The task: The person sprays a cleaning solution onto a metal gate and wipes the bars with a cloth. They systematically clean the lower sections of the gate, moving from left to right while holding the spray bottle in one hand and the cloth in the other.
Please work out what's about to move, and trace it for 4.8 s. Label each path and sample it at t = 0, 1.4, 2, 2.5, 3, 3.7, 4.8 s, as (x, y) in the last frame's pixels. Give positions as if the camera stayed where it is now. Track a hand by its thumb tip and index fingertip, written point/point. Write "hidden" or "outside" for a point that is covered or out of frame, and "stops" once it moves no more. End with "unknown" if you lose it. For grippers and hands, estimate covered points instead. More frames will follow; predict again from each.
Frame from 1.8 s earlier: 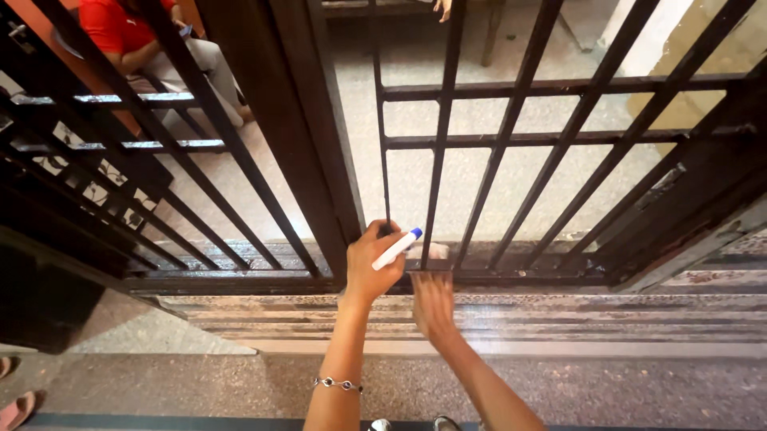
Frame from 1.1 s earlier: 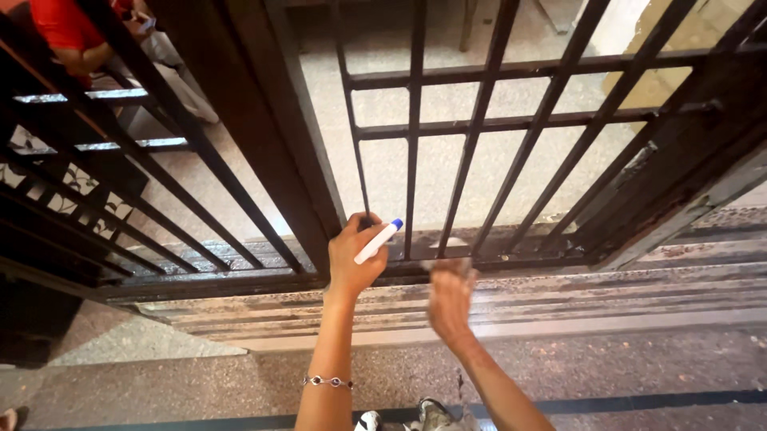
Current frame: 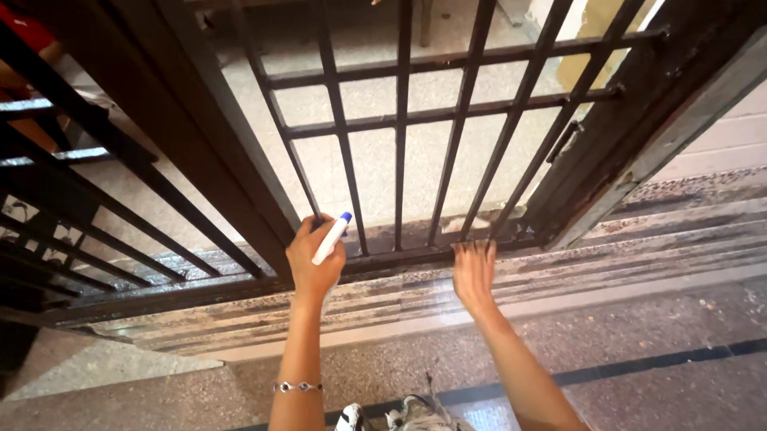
spray bottle with white and blue nozzle: (330, 242) (336, 241) (333, 236) (328, 237) (292, 233) (276, 234) (286, 239)
small beige cloth: (467, 224) (497, 224) (463, 224) (436, 246) (400, 257) (336, 247) (311, 281)
left hand: (335, 239)/(341, 221) (334, 235)/(335, 216) (334, 233)/(332, 213) (326, 235)/(329, 213) (295, 233)/(305, 220) (281, 235)/(291, 228) (286, 238)/(295, 228)
right hand: (461, 249)/(458, 239) (490, 258)/(487, 246) (457, 252)/(453, 225) (439, 261)/(428, 251) (400, 276)/(386, 264) (333, 277)/(328, 263) (302, 298)/(297, 282)

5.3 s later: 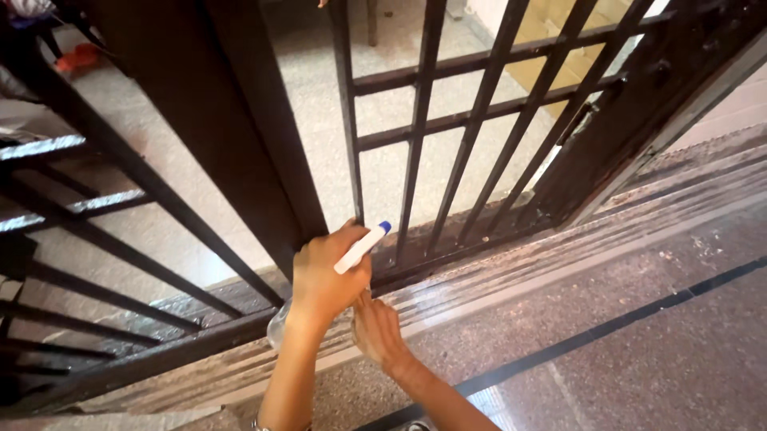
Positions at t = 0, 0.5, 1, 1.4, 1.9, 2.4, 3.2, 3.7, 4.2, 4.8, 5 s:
spray bottle with white and blue nozzle: (358, 251) (350, 256) (351, 256) (355, 258) (354, 257) (358, 252) (382, 241) (376, 241) (373, 243) (374, 248) (367, 255)
small beige cloth: (364, 287) (364, 286) (364, 284) (443, 274) (395, 248) (419, 260) (500, 232) (518, 230) (507, 217) (382, 252) (401, 254)
left hand: (362, 251)/(368, 233) (360, 252)/(366, 233) (360, 254)/(366, 236) (365, 251)/(370, 237) (363, 255)/(371, 235) (369, 245)/(376, 228) (384, 234)/(386, 213) (379, 234)/(382, 211) (379, 239)/(382, 215) (381, 241)/(384, 219) (371, 246)/(376, 223)
right hand: (357, 311)/(353, 294) (349, 301)/(346, 281) (368, 312)/(355, 292) (442, 288)/(446, 273) (394, 282)/(383, 241) (425, 275)/(415, 258) (497, 254)/(492, 229) (509, 240)/(508, 214) (502, 224)/(505, 200) (376, 288)/(370, 283) (404, 284)/(399, 273)

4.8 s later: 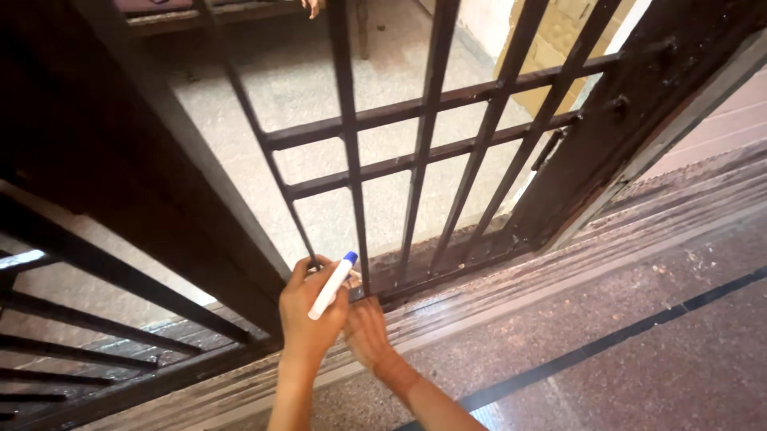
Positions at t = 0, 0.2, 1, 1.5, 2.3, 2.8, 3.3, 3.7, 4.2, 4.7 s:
spray bottle with white and blue nozzle: (331, 290) (324, 296) (324, 294) (317, 300) (315, 295) (323, 291) (335, 288) (333, 290) (346, 292) (250, 394)
small beige cloth: (354, 281) (375, 283) (389, 286) (457, 272) (407, 274) (454, 248) (364, 299) (374, 292) (391, 282) (414, 267)
left hand: (340, 282)/(342, 260) (329, 288)/(334, 264) (332, 288)/(334, 261) (325, 290)/(326, 264) (325, 287)/(327, 261) (329, 282)/(332, 261) (340, 282)/(343, 262) (338, 291)/(341, 267) (348, 301)/(351, 276) (255, 384)/(253, 355)
right hand: (347, 319)/(341, 314) (376, 314)/(372, 302) (398, 298)/(373, 268) (443, 280)/(445, 262) (409, 289)/(400, 273) (449, 269)/(450, 243) (359, 325)/(346, 309) (353, 318)/(345, 304) (364, 322)/(355, 302) (407, 290)/(407, 261)

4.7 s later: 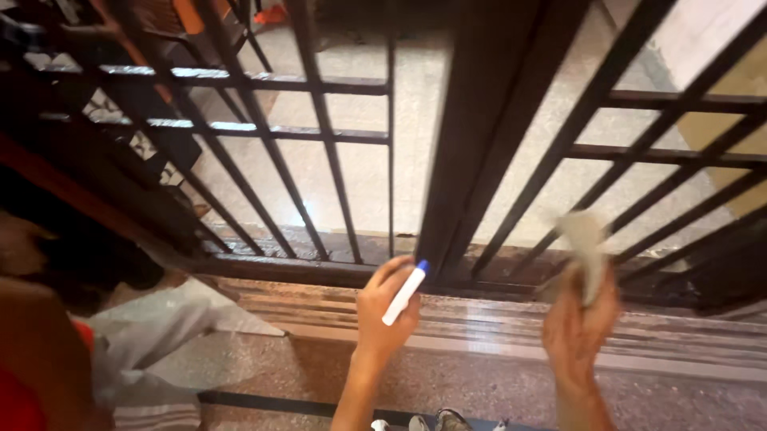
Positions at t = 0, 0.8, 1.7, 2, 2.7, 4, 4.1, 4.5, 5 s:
spray bottle with white and blue nozzle: (404, 296) (376, 261) (369, 249) (371, 253) (366, 253) (355, 250) (353, 255) (349, 253) (338, 255)
small beige cloth: (584, 245) (475, 215) (455, 226) (488, 186) (517, 125) (457, 190) (444, 223) (437, 232) (412, 256)
left hand: (408, 290)/(415, 267) (380, 254)/(383, 226) (378, 244)/(388, 221) (381, 246)/(390, 224) (376, 253)/(393, 232) (376, 228)/(392, 217) (377, 230)/(393, 219) (380, 229)/(395, 218) (372, 227)/(385, 214)
right hand: (571, 263)/(574, 239) (443, 233)/(464, 212) (427, 247)/(421, 227) (444, 214)/(459, 186) (470, 165)/(504, 119) (450, 196)/(471, 172) (447, 223)/(465, 206) (426, 237)/(440, 213) (409, 270)/(430, 251)

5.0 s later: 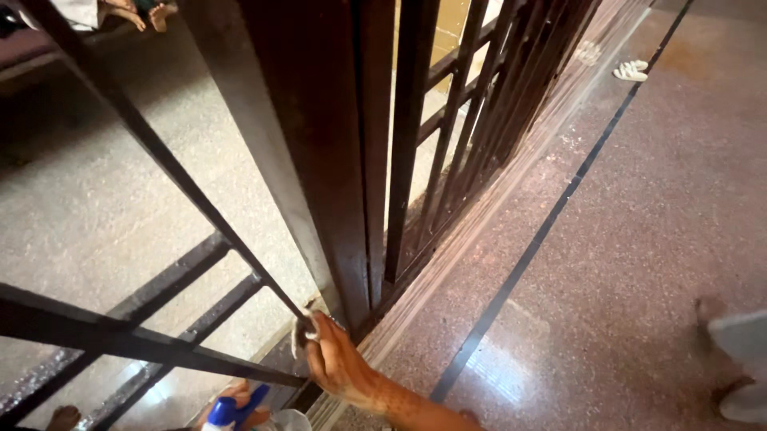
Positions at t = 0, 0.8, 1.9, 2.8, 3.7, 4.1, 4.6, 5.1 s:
spray bottle with white and blue nozzle: (240, 419) outside (192, 430) (197, 411) outside outside outside outside
small beige cloth: (303, 332) (290, 341) (307, 348) (288, 315) (251, 294) (297, 311) (297, 299) (222, 274)
left hand: (246, 354)/(247, 330) (199, 430)/(192, 403) (197, 401)/(198, 370) (217, 382)/(207, 350) outside outside/(205, 411) outside outside/(186, 408)
right hand: (311, 344)/(315, 312) (295, 353)/(287, 328) (309, 340)/(295, 320) (316, 332)/(299, 309) (251, 296)/(260, 265) (296, 324)/(291, 295) (294, 293)/(289, 297) (228, 317)/(230, 280)

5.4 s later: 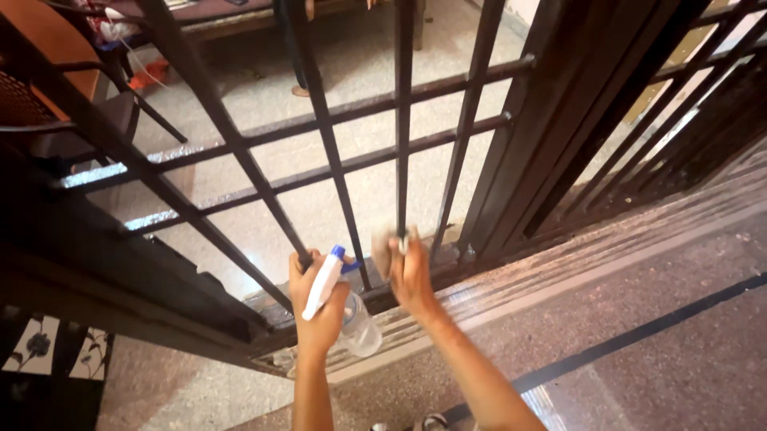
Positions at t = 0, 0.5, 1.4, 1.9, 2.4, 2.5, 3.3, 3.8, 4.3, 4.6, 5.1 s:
spray bottle with white and blue nozzle: (332, 293) (330, 296) (334, 321) (312, 304) (297, 322) (299, 323) (287, 330) (266, 345) (252, 357) (244, 363) (201, 380)
small beige cloth: (391, 247) (381, 183) (402, 192) (398, 262) (351, 216) (351, 230) (308, 247) (336, 303) (297, 308) (287, 307) (195, 277)
left hand: (340, 287)/(344, 260) (338, 289)/(339, 270) (336, 311)/(330, 286) (317, 294)/(316, 272) (304, 315)/(306, 286) (307, 316)/(310, 289) (299, 318)/(294, 287) (278, 321)/(273, 297) (262, 335)/(256, 310) (255, 335)/(243, 312) (219, 357)/(205, 331)
right hand: (394, 239)/(390, 236) (381, 182)/(371, 182) (392, 221)/(393, 192) (392, 264)/(389, 259) (334, 224)/(329, 212) (341, 231)/(338, 223) (293, 257)/(296, 240) (343, 317)/(348, 289) (305, 309)/(297, 277) (301, 296)/(300, 286) (253, 285)/(224, 268)

